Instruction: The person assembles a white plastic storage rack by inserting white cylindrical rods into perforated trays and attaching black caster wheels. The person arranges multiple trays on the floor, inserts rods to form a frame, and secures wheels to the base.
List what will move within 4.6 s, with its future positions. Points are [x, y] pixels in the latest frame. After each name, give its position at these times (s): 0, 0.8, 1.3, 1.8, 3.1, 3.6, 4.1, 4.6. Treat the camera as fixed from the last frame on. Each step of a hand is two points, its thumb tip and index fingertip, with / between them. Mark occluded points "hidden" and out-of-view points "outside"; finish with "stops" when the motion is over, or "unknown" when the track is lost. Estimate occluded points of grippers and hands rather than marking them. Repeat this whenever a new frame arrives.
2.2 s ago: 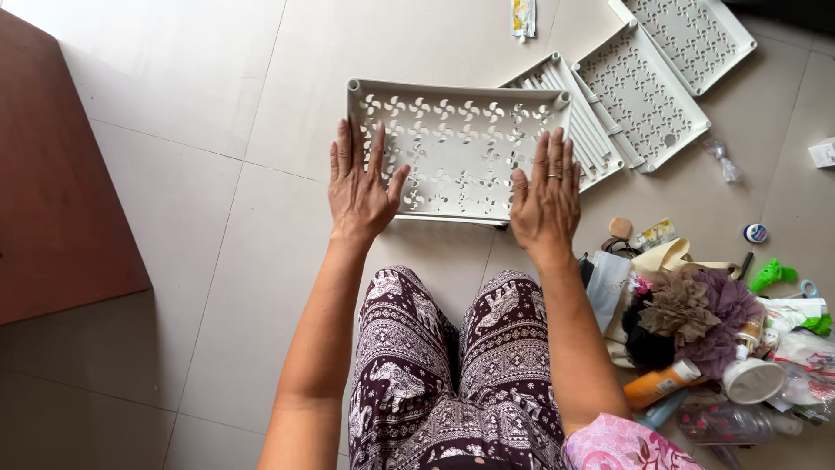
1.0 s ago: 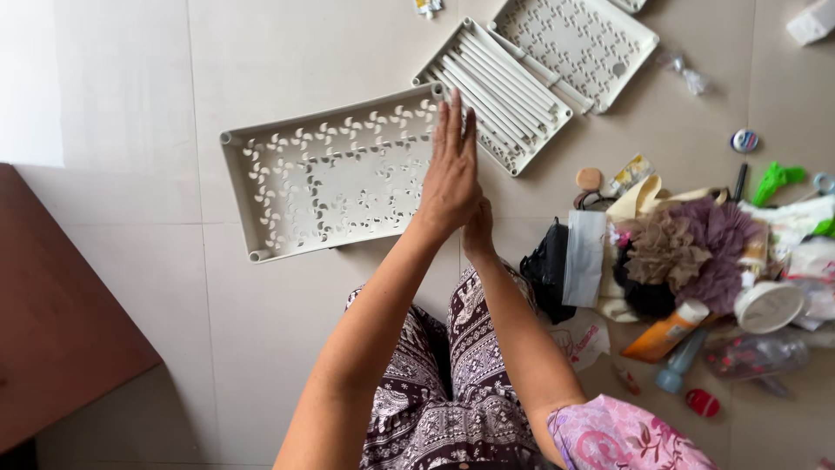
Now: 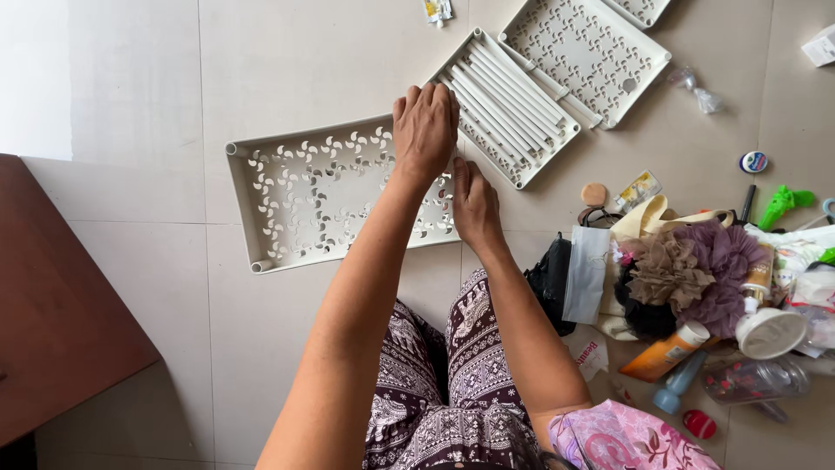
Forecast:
white plastic storage rack: [346, 192] [360, 194] [397, 208] [360, 224] [415, 195] [359, 186] [296, 195] [310, 197]
left hand: [454, 101]/[444, 108] [295, 165]/[262, 131] [274, 240]/[305, 231] [288, 249]/[316, 250] [382, 275]/[395, 250] [304, 285]/[319, 277] [418, 233]/[397, 211] [414, 247]/[408, 236]
right hand: [459, 162]/[455, 177] [458, 158]/[464, 154] [292, 216]/[291, 199] [244, 281]/[259, 271] [331, 305]/[323, 270] [436, 203]/[437, 172] [426, 221]/[411, 221] [407, 244]/[418, 227]

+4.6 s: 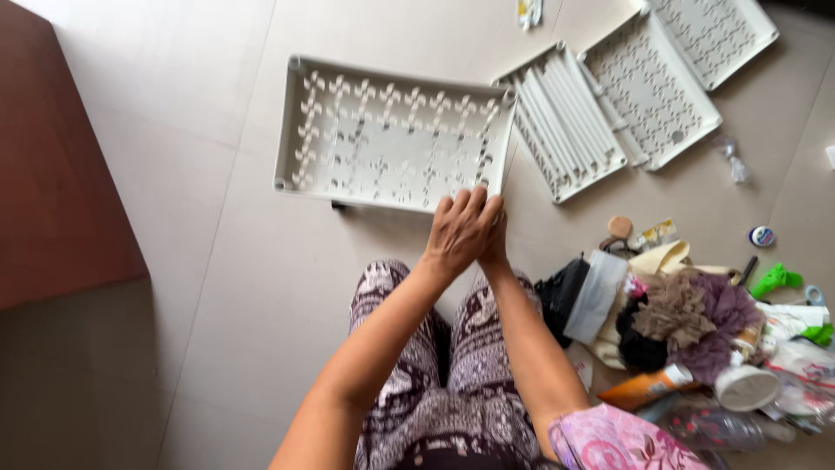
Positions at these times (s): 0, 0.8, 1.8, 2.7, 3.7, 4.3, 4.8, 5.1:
white plastic storage rack: [394, 137] [383, 148] [374, 139] [425, 178] [460, 214] [446, 195] [429, 197] [424, 197]
black caster wheel: hidden hidden hidden hidden [539, 298] [550, 278] [517, 265] [562, 240]
left hand: [494, 208]/[491, 196] [501, 136]/[505, 111] [481, 191]/[488, 171] [380, 239]/[372, 243] [391, 270]/[391, 248] [479, 286]/[504, 253] [477, 272]/[501, 247] [472, 274]/[496, 245]
right hand: [461, 211]/[477, 199] [472, 148]/[477, 127] [449, 190]/[455, 185] [498, 232]/[512, 211] [462, 315]/[450, 283] [530, 267]/[543, 266] [510, 268]/[528, 261] [539, 243]/[541, 256]

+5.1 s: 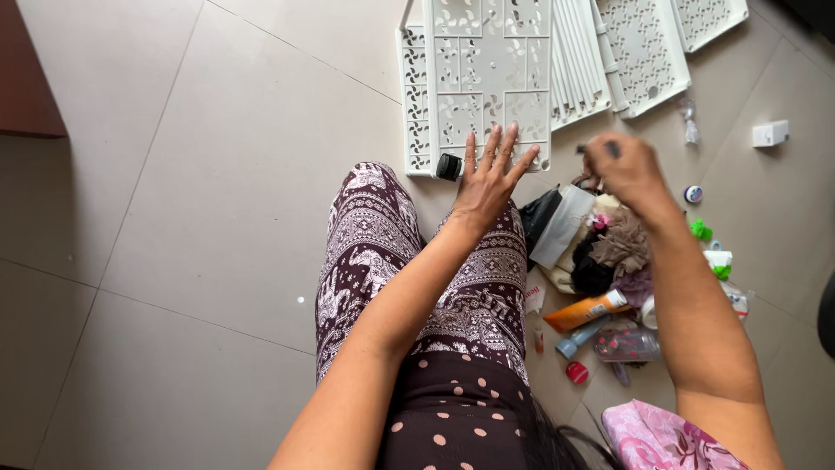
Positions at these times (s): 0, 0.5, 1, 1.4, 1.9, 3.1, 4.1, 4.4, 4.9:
white plastic storage rack: [483, 76] [490, 75] [490, 70] [483, 99] [490, 73] [471, 75] stops
black caster wheel: [605, 150] [460, 188] [512, 150] hidden hidden [500, 105] [531, 150] [507, 134] [477, 150]
black caster wheel: [449, 166] [450, 170] [514, 106] [482, 17] hidden [491, 73] [519, 122] [505, 108] [486, 126]
black caster wheel: outside outside outside outside [410, 9] [509, 61] [541, 109] [524, 92] [507, 129]
black caster wheel: outside outside outside outside outside outside [339, 74] [428, 97] [450, 105]
left hand: [500, 178]/[536, 148] [440, 190]/[426, 156] [451, 184]/[442, 172] [428, 134]/[409, 116] [422, 46]/outside outside [341, 91]/[326, 86] [434, 112]/[447, 111] [455, 114]/[465, 123]
right hand: [584, 149]/[578, 165] [439, 193]/[453, 161] [494, 117]/[499, 103] [451, 25]/[457, 5] [392, 4]/outside [500, 42]/[487, 62] [569, 95]/[526, 88] [557, 83]/[516, 82] [544, 105]/[513, 114]

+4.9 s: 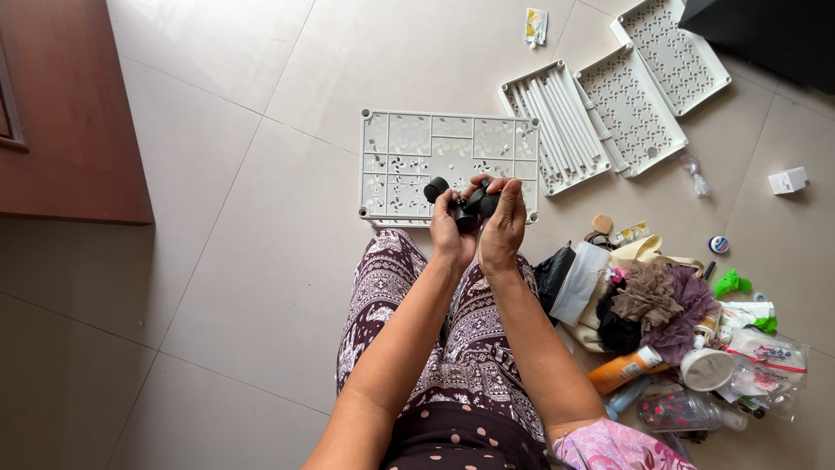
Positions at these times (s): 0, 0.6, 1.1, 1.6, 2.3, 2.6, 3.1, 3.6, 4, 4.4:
black caster wheel: [466, 222] [462, 228] [441, 254] [448, 270] [440, 262] stops
black caster wheel: [471, 202] [460, 205] [446, 232] [455, 252] [446, 243] stops
black caster wheel: [489, 204] [502, 209] [553, 214] [572, 231] [556, 219] [552, 219] [548, 220] [540, 222] stops
black caster wheel: [436, 189] [431, 190] [421, 206] [434, 224] [423, 219] stops
left hand: [446, 192]/[455, 199] [441, 191]/[451, 195] [431, 214]/[445, 216] [443, 233]/[460, 235] [432, 225]/[449, 222] [431, 223]/[447, 214] [430, 221]/[438, 201] stops
right hand: [514, 184]/[490, 192] [538, 185]/[512, 192] [568, 208]/[555, 197] [593, 219]/[571, 218] [544, 223]/[555, 209] [538, 221]/[554, 207] [538, 225]/[554, 209] [532, 231]/[545, 209] stops

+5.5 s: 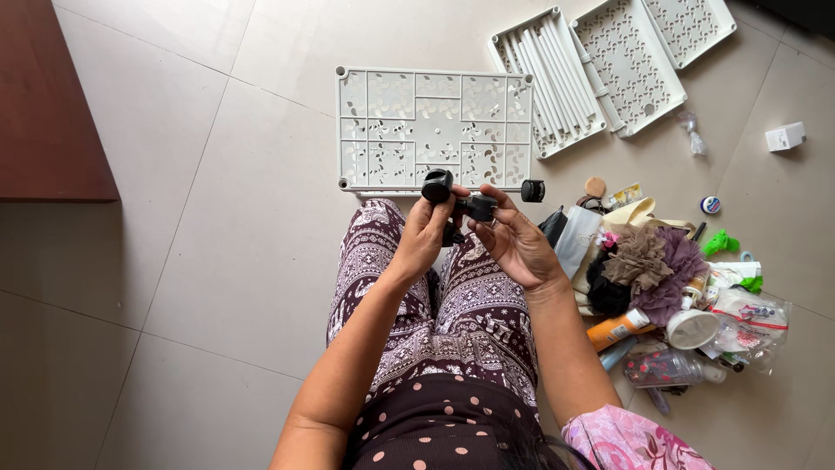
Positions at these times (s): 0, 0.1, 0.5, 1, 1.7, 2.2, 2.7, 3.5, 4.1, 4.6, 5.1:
black caster wheel: [450, 235] [450, 235] [451, 235] [446, 243] [444, 247] [442, 248] [440, 249] [431, 236] [409, 221] [387, 207] [335, 170]
black caster wheel: [479, 206] [479, 207] [499, 191] [559, 97] [565, 105] [561, 93] [550, 91] [543, 76] [535, 79] stops
black caster wheel: [437, 185] [438, 186] [439, 188] [436, 197] [435, 202] [431, 203] [429, 204] [414, 191] [443, 185] [457, 161] [399, 132]
left hand: [449, 198]/[466, 196] [449, 197]/[467, 199] [449, 197]/[467, 193] [445, 206]/[459, 202] [444, 211]/[458, 206] [441, 213]/[455, 208] [439, 215]/[452, 208] [429, 200]/[441, 187] [437, 198]/[431, 160] [383, 192]/[392, 154] [340, 166]/[326, 150]
right hand: [501, 208]/[482, 186] [505, 208]/[481, 189] [511, 194]/[496, 188] [557, 102]/[567, 92] [573, 104]/[572, 99] [553, 95]/[568, 74] [541, 96]/[553, 75] [529, 80]/[551, 68] [460, 183]/[453, 159] [478, 155]/[453, 160] [405, 136]/[407, 124]

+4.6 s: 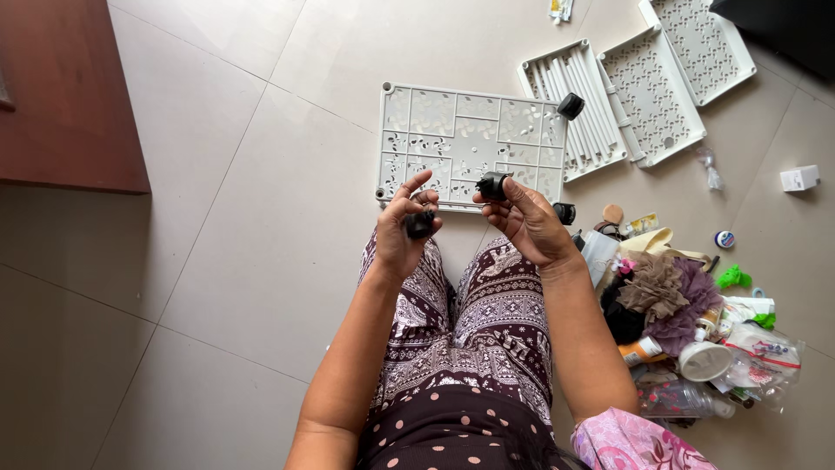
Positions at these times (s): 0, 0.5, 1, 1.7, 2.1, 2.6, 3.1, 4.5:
black caster wheel: [419, 225] [372, 186] [379, 195] [379, 192] [376, 193] [385, 209] [394, 207] [375, 200]
black caster wheel: [493, 185] [438, 155] [396, 85] [386, 94] [382, 103] stops
left hand: [417, 210]/[428, 175] [378, 181]/[366, 166] [393, 195]/[386, 180] [392, 193]/[384, 181] [389, 195]/[381, 183] [368, 202]/[367, 192] [384, 212]/[382, 201] [372, 205]/[369, 190]
right hand: [512, 182]/[486, 186] [442, 159]/[444, 148] [398, 100]/[405, 75] [387, 111]/[406, 101] [387, 124]/[412, 106] [394, 208]/[393, 200] [397, 194]/[392, 193] [373, 191]/[385, 191]

